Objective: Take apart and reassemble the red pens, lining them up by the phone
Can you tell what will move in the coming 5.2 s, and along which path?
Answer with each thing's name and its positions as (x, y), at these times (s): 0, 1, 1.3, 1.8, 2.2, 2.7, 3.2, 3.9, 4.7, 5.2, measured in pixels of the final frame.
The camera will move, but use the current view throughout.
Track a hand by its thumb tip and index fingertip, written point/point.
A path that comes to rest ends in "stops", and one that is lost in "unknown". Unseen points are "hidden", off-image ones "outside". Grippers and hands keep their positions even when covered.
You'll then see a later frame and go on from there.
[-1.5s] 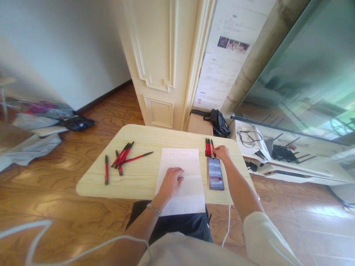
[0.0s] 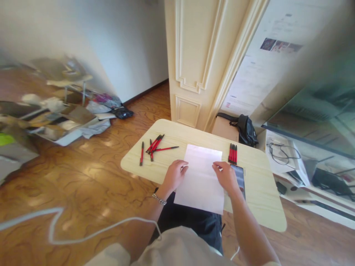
red pen with black ends: (165, 149) (172, 147) (196, 165) (200, 172) (198, 176) (198, 176) (198, 176) (197, 174) (197, 183) (197, 181)
black pen grip tip: (175, 147) (180, 139) (200, 157) (202, 163) (201, 164) (202, 163) (202, 160) (202, 167) stops
left hand: (187, 167)/(189, 164) (172, 150)/(173, 149) (197, 167)/(197, 166) (203, 174)/(199, 175) (198, 173)/(196, 177) (190, 175)/(188, 177) (196, 171)/(198, 173) (202, 173)/(201, 178) stops
right hand: (215, 165)/(214, 163) (199, 176)/(200, 168) (200, 175)/(201, 168) (207, 174)/(204, 167) (210, 172)/(206, 167) (199, 165)/(204, 168) (201, 163)/(198, 166) (204, 161)/(199, 164) stops

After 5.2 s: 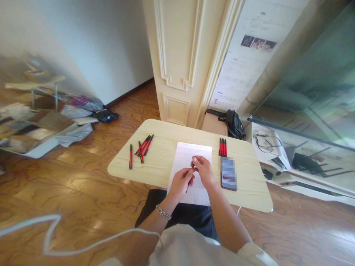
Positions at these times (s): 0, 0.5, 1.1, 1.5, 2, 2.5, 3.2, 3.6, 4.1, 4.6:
red pen with black ends: (190, 177) (189, 174) (188, 173) (188, 176) (181, 180) (180, 181) (182, 181) (183, 181) (186, 183) (185, 185)
thin ink refill: hidden hidden hidden hidden (184, 167) (183, 166) (185, 171) (187, 167) (201, 157) (196, 163)
left hand: (193, 171)/(197, 173) (193, 171)/(196, 171) (193, 170)/(195, 170) (192, 171)/(195, 168) (185, 173)/(188, 171) (184, 171)/(187, 169) (187, 173)/(189, 171) (187, 172)/(190, 170) (192, 175)/(194, 173) (190, 172)/(192, 170)
right hand: (195, 159)/(193, 160) (195, 159)/(192, 160) (193, 161)/(192, 160) (194, 160)/(191, 157) (191, 154)/(193, 152) (191, 155)/(190, 158) (192, 160)/(195, 165) (194, 158)/(194, 164) (201, 155)/(200, 157) (197, 161)/(198, 161)

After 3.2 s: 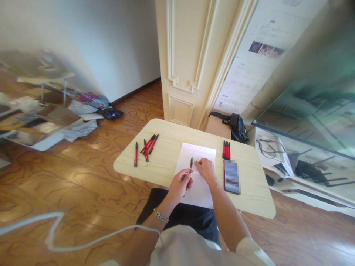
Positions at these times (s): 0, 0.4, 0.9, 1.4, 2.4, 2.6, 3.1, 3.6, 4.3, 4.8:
red pen with black ends: (186, 181) (187, 181) (190, 183) (189, 186) (197, 181) (197, 184) (194, 180) (198, 175) (208, 166) (208, 166)
thin ink refill: (190, 171) (192, 167) (207, 159) (201, 164) (205, 163) stops
small white plastic pen insert: hidden hidden hidden hidden (200, 170) (204, 163) (205, 163) hidden hidden hidden
left hand: (192, 174)/(193, 171) (192, 172)/(194, 171) (197, 176)/(198, 174) (195, 173)/(196, 171) (202, 168)/(198, 169) (202, 170)/(199, 170) (198, 166)/(198, 167) (200, 165)/(199, 164) (195, 170)/(194, 170) (191, 173)/(190, 173)
right hand: (196, 161)/(198, 166) (198, 159)/(198, 165) (206, 157)/(204, 159) (201, 162)/(201, 162) (201, 167)/(197, 167) (205, 162)/(203, 160) (207, 160)/(206, 161) (200, 173)/(199, 172) (209, 165)/(209, 168) (211, 167)/(210, 169)

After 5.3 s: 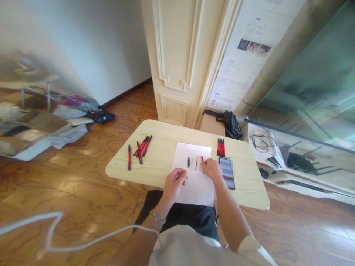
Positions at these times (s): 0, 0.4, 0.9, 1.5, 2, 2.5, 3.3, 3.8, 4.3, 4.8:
red pen with black ends: (203, 163) (191, 168) (185, 171) (184, 169) (188, 171) (188, 174) (185, 171) stops
thin ink refill: (196, 163) (196, 163) (196, 163) (196, 163) (196, 163) (196, 163) (195, 161) (199, 154) (192, 161) (190, 159)
small white plastic pen insert: hidden hidden (201, 162) (200, 163) (194, 165) (194, 168) hidden hidden hidden hidden
left hand: (187, 173)/(187, 173) (191, 167)/(192, 162) (188, 167)/(189, 165) (189, 168)/(191, 166) (193, 171)/(195, 167) (194, 174)/(196, 174) (190, 171)/(192, 168) (193, 173)/(194, 168) (193, 172)/(195, 171) (191, 171)/(192, 168)
right hand: (204, 163)/(205, 165) (193, 169)/(191, 170) (203, 163)/(201, 161) (202, 163)/(200, 164) (197, 164)/(192, 163) (195, 168)/(192, 168) (197, 159)/(198, 163) (203, 152)/(202, 152) (194, 161)/(192, 161) (198, 157)/(196, 159)

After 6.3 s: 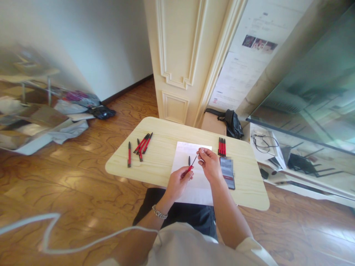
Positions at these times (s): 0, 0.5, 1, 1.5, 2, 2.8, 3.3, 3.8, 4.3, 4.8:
black pen grip tip: (189, 160) (189, 160) (189, 160) (189, 160) (189, 160) (190, 159) (201, 150) (200, 150) (193, 159) (194, 161)
thin ink refill: (195, 160) (195, 159) (195, 160) (195, 160) (194, 162) (187, 158) (195, 160) (194, 161) hidden hidden
right hand: (201, 151)/(199, 151) (201, 151)/(199, 151) (201, 151)/(199, 151) (200, 152)/(198, 152) (197, 155)/(196, 154) (189, 159)/(191, 161) (204, 147)/(205, 142) (203, 148)/(203, 144) (194, 159)/(194, 153) (193, 162)/(193, 161)

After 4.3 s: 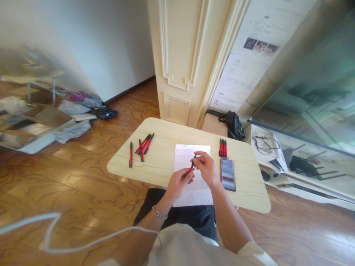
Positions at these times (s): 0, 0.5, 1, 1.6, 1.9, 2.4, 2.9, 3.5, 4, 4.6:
right hand: (195, 160)/(195, 154) (194, 163)/(194, 162) (195, 162)/(195, 166) (193, 165)/(193, 162) (193, 165)/(192, 162) (193, 165)/(191, 164) (192, 165)/(192, 170) (191, 165)/(193, 170) (193, 164)/(190, 164) (191, 164)/(191, 169)

